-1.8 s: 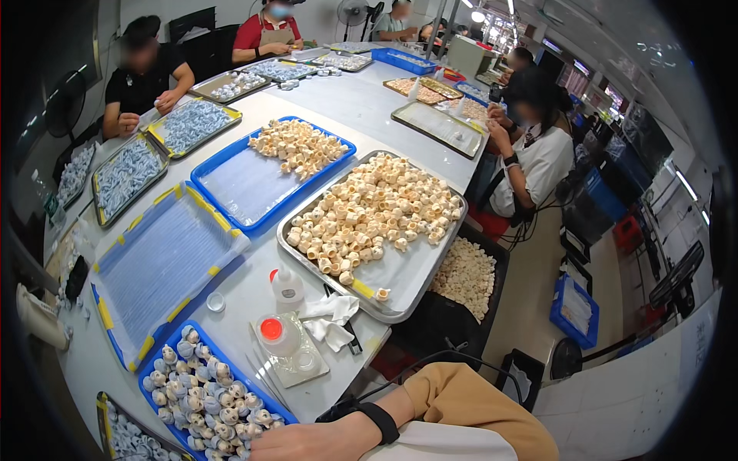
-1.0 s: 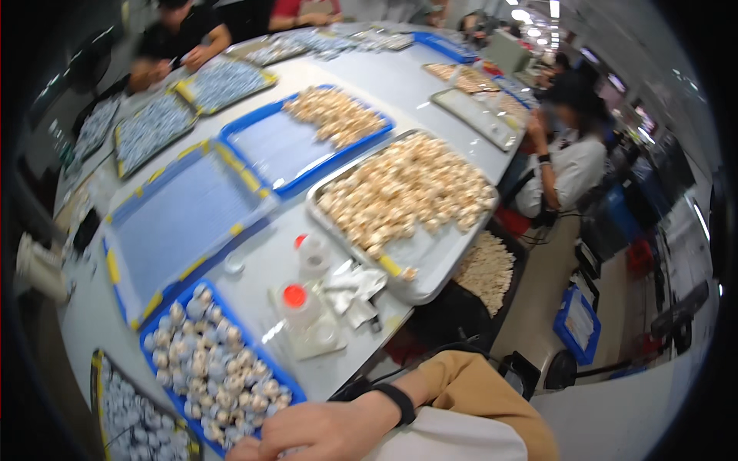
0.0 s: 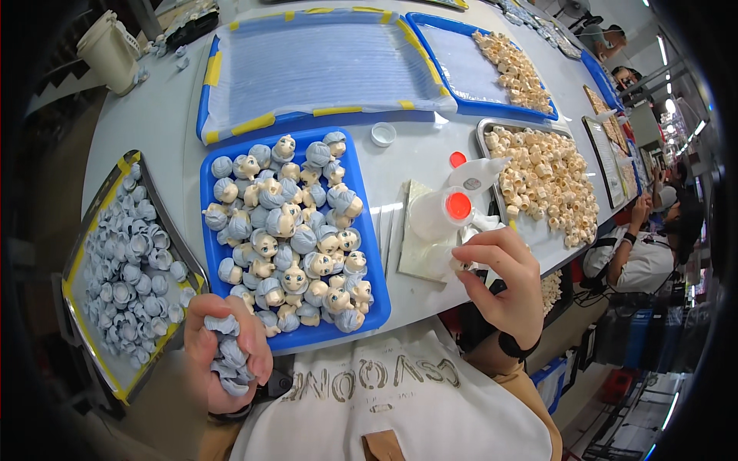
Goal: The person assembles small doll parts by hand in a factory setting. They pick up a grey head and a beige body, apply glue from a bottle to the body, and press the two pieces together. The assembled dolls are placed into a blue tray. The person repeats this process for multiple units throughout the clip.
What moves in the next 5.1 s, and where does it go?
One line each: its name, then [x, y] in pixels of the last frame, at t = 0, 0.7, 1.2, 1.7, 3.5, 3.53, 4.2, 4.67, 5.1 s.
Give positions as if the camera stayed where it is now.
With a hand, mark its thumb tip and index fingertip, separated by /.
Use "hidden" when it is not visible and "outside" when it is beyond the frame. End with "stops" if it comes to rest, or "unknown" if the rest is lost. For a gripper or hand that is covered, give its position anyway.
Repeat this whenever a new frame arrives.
handful of grey doll hair pieces: [229, 357] [287, 369] [319, 360] [315, 359] [260, 367] [255, 366] [255, 378] [295, 398] [301, 391]
beige doll face piece: [460, 264] [465, 261] [384, 359] [370, 352] [296, 354] [289, 348] hidden hidden hidden
grey doll hair piece: hidden [312, 320] [358, 345] [357, 350] [284, 358] [277, 355] hidden hidden hidden
beige doll face piece: hidden hidden hidden hidden hidden hidden [541, 269] [517, 268] [493, 266]
left hand: [195, 328]/[224, 303] [287, 331]/[330, 288] [349, 364]/[377, 315] [350, 370]/[368, 327] [313, 381]/[300, 350] [308, 374]/[294, 343] [264, 383]/[274, 350] [319, 432]/[321, 377] [340, 412]/[342, 388]
right hand: [469, 272]/[465, 255] [473, 272]/[472, 252] [390, 364]/[389, 349] [390, 350]/[375, 349] [494, 293]/[503, 260] [514, 281]/[521, 251] [536, 272]/[553, 255] [331, 403]/[318, 381] [374, 395]/[341, 382]

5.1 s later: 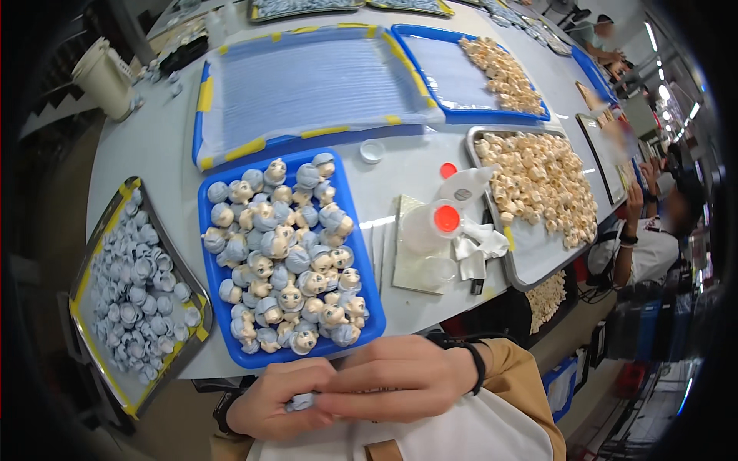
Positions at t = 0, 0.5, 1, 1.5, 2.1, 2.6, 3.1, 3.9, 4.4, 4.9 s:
small blue plastic tray: [289, 258] [289, 258] [289, 258] [289, 258] [289, 258] [289, 258] [289, 258] [289, 258] [288, 261] [281, 274]
handful of grey doll hair pieces: [300, 402] [220, 356] [245, 360] [272, 359] [302, 381] [305, 377] [308, 375] [229, 407] [234, 387] [229, 394]
beige doll face piece: [485, 274] [454, 273] [452, 273] [477, 282] [352, 383] [348, 388] [327, 373] [298, 348] stops
grey doll hair piece: hidden [215, 389] [236, 390] [311, 356] [339, 389] [333, 385] [314, 370] [287, 345] stops
left hand: [337, 422]/[339, 399] [185, 320]/[215, 303] [237, 359]/[249, 323] [313, 380]/[310, 337] [353, 415]/[330, 334] [344, 410]/[333, 328] [354, 402]/[342, 327] [258, 414]/[257, 382] [249, 380]/[239, 349] [232, 375]/[226, 367]
right hand: [368, 405]/[332, 393] [460, 284]/[460, 260] [457, 281]/[458, 262] [456, 301]/[485, 271] [361, 396]/[342, 370] [358, 394]/[335, 376] [346, 384]/[329, 361] [392, 347]/[386, 287] [397, 326]/[384, 278] [374, 339]/[372, 298]

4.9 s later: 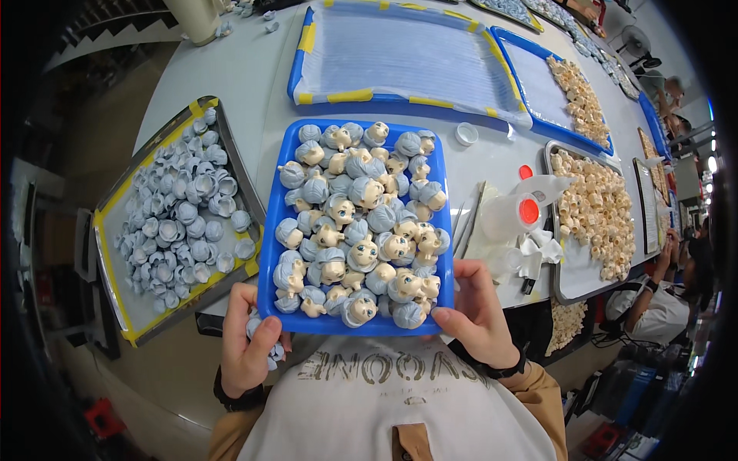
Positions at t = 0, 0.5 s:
small blue plastic tray: [359, 225] [379, 225]
handful of grey doll hair pieces: [263, 339] [237, 364]
left hand: [274, 318]/[267, 309] [245, 364]/[250, 328]
right hand: [437, 310]/[442, 270] [487, 346]/[493, 294]

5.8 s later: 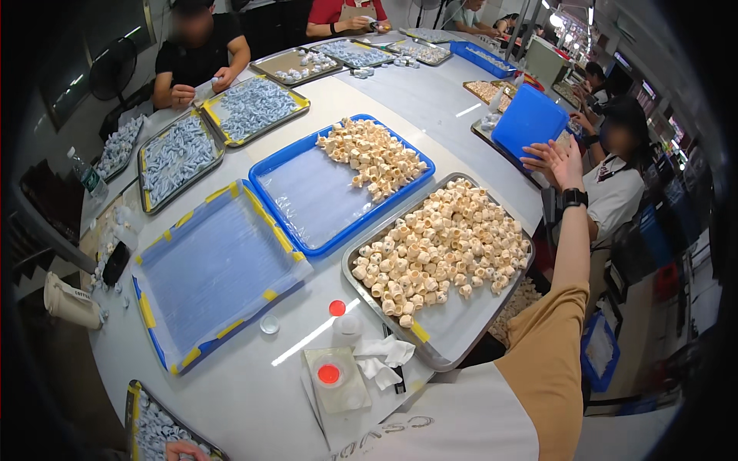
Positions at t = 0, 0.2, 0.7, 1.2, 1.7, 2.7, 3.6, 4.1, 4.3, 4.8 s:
small blue plastic tray: [529, 124] [529, 124] [529, 124] [534, 174] [539, 242] [256, 422] [253, 402] stops
handful of grey doll hair pieces: hidden hidden hidden hidden outside outside [247, 456] outside outside outside
right hand: [569, 136]/[552, 141] [574, 160]/[563, 162] [598, 182]/[575, 189] [596, 212]/[558, 208] [568, 284]/[557, 270] outside/[310, 428] outside outside outside outside

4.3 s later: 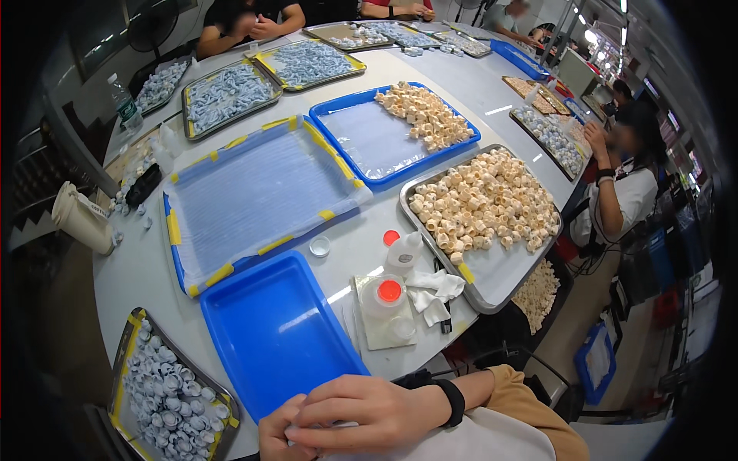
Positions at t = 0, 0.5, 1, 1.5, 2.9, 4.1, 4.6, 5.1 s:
handful of grey doll hair pieces: [295, 440] [305, 436] [290, 436] [304, 451] [284, 460] [282, 447] [300, 455] [316, 454]
left hand: [311, 438]/[325, 424] [307, 451]/[320, 420] [282, 447]/[304, 420] outside/[315, 435] outside/[286, 444] [264, 460]/[290, 435] outside/[312, 441] outside/[340, 437]
right hand: [324, 451]/[297, 436] [368, 436]/[345, 412] [510, 247]/[507, 231] [508, 176]/[510, 166] [521, 268]/[522, 255] [442, 355]/[450, 352] [554, 270]/[548, 261] [498, 397]/[497, 370]

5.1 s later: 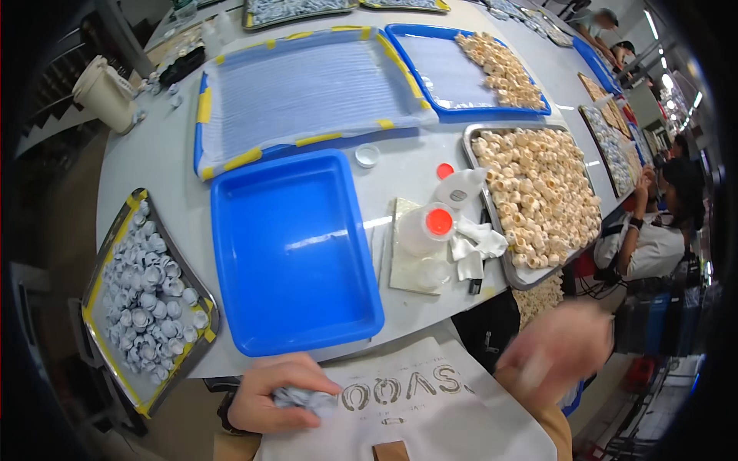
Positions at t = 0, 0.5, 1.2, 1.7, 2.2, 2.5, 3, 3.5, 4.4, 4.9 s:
handful of grey doll hair pieces: [296, 399] [306, 394] [311, 403] [279, 375] [287, 367] [304, 368] [304, 375] [308, 368] [310, 361] [314, 384]
beige doll face piece: [534, 371] [345, 404] [344, 414] [451, 276] [453, 275] [466, 314] [347, 377] [348, 354] [349, 340] [341, 366]
grey doll hair piece: hidden hidden hidden [308, 379] [319, 363] [340, 363] [336, 375] [337, 358] [336, 344] [331, 373]
left hand: [319, 427]/[330, 383] [340, 414]/[341, 385] [333, 429]/[350, 394] [310, 400]/[308, 360] [321, 386]/[318, 347] [341, 382]/[341, 343] [335, 387]/[344, 356] [327, 357]/[349, 362] [320, 344]/[351, 338] [324, 374]/[355, 367]
right hand: [526, 382]/[539, 348] [360, 412]/[331, 386] [365, 421]/[339, 397] [452, 284]/[452, 265] [457, 287]/[457, 263] [450, 327]/[466, 296] [352, 391]/[344, 362] [339, 370]/[339, 332] [346, 356]/[337, 316] [339, 383]/[338, 349]

